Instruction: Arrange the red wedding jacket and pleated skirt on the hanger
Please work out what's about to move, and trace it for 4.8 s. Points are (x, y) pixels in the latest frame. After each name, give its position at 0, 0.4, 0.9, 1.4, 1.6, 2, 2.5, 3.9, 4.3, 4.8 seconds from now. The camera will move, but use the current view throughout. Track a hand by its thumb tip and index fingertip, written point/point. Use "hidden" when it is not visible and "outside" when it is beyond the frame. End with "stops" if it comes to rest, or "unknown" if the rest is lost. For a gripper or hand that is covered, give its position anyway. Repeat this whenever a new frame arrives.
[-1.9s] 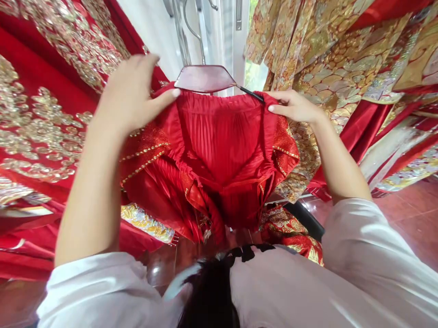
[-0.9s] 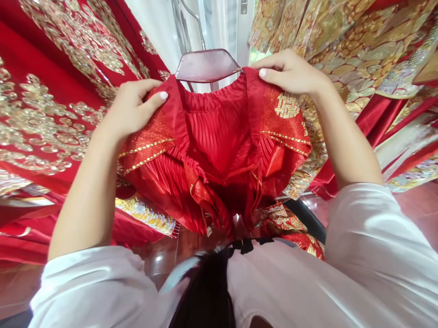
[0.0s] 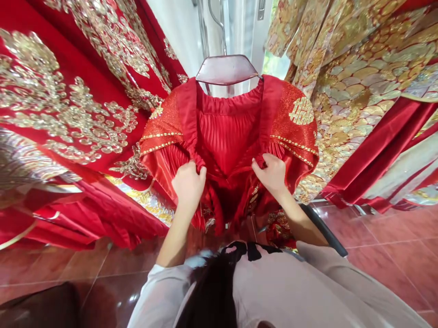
red pleated skirt: (229, 155) (231, 152) (234, 147) (230, 144) (230, 143) (231, 142) (231, 146) stops
left hand: (203, 171)/(199, 174) (224, 175)/(220, 177) (236, 187)/(232, 186) unknown
right hand: (253, 164)/(263, 175) (240, 174)/(247, 179) (247, 174)/(256, 183) (235, 210)/(234, 211) (234, 207)/(234, 209) (231, 200)/(233, 209) (229, 189)/(230, 196) (231, 176)/(230, 175) (234, 204)/(236, 209) (235, 176)/(239, 182)

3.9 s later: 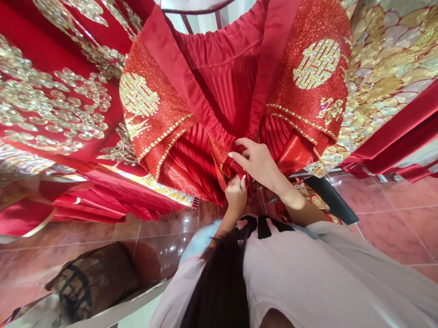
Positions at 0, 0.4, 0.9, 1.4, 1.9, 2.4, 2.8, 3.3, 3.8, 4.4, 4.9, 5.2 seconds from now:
red pleated skirt: (233, 114) (231, 114) (228, 115) (229, 115) (232, 117) (232, 115) (232, 118) (234, 120) (232, 118) (234, 121) (237, 128) (234, 127)
left hand: (241, 177)/(244, 181) (230, 177)/(232, 169) (224, 167)/(232, 168) (244, 178)/(246, 183) (237, 167)/(240, 165) (235, 160)/(227, 163) (220, 166)/(226, 169) (163, 179)/(171, 175) (229, 165)/(233, 162) (241, 161)/(248, 168) (159, 129)/(161, 148) (192, 127)/(185, 125)
right hand: (233, 152)/(232, 151) (239, 182)/(241, 187) (238, 152)/(243, 158) (235, 172)/(236, 180) (237, 172)/(239, 182) (236, 175)/(241, 186) (236, 177)/(240, 188) (240, 176)/(243, 188) (237, 172)/(243, 181) (238, 170)/(239, 178) (289, 114)/(287, 113) (268, 118)/(266, 117)

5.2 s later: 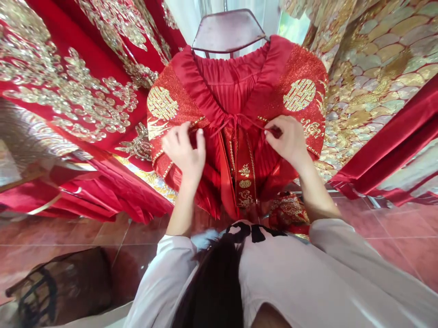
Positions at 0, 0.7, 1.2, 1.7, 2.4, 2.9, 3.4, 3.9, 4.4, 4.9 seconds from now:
left hand: (201, 132)/(195, 130) (230, 127)/(231, 128) (215, 98)/(195, 95) (200, 96)/(198, 99) (233, 97)/(225, 102) (223, 99)/(212, 104) (224, 92)/(213, 104) (201, 79)/(193, 55) (163, 50)/(168, 77) (169, 28)/(158, 60)
right hand: (265, 132)/(263, 131) (246, 118)/(248, 121) (272, 80)/(282, 76) (251, 113)/(258, 111) (226, 93)/(226, 96) (244, 90)/(250, 94) (243, 85)/(252, 93) (286, 59)/(283, 50) (302, 38)/(311, 62) (287, 38)/(295, 62)

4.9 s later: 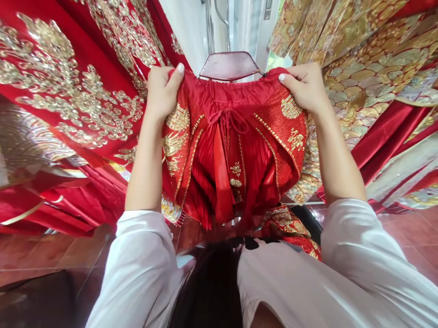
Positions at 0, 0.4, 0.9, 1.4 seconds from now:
red pleated skirt: (234, 146) (233, 148) (230, 143) (226, 138)
red gold-embroidered wedding jacket: (290, 230) (290, 230) (290, 230) (301, 236)
left hand: (180, 59)/(169, 82) (189, 78)/(175, 98) unknown
right hand: (277, 75)/(283, 93) (291, 91)/(295, 103) (304, 119)/(289, 123) (290, 212)/(279, 203)

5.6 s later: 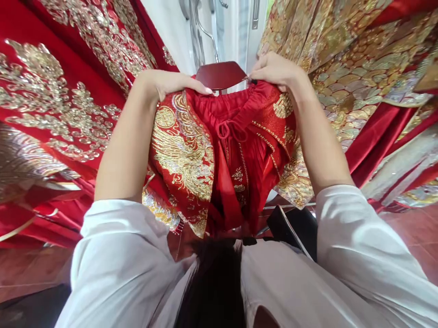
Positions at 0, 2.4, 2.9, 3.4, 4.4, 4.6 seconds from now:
red gold-embroidered wedding jacket: (181, 150) (183, 144) (179, 129) (185, 129) hidden hidden
left hand: (210, 96)/(206, 101) (256, 80)/(245, 76) (254, 61)/(253, 60) (260, 56)/(264, 48) unknown

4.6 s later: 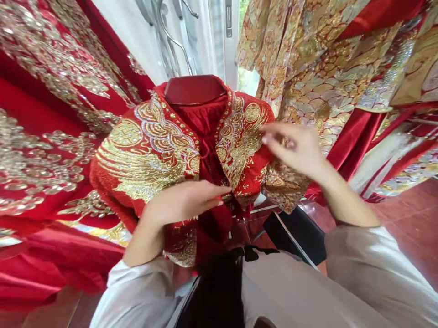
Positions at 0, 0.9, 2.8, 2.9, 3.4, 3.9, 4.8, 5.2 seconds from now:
right hand: (260, 144)/(251, 137) (247, 107)/(245, 113) (283, 144)/(287, 142) (279, 138)/(280, 129) (252, 98)/(275, 109) (230, 108)/(229, 106) (226, 150)/(227, 126) (233, 183)/(231, 166)

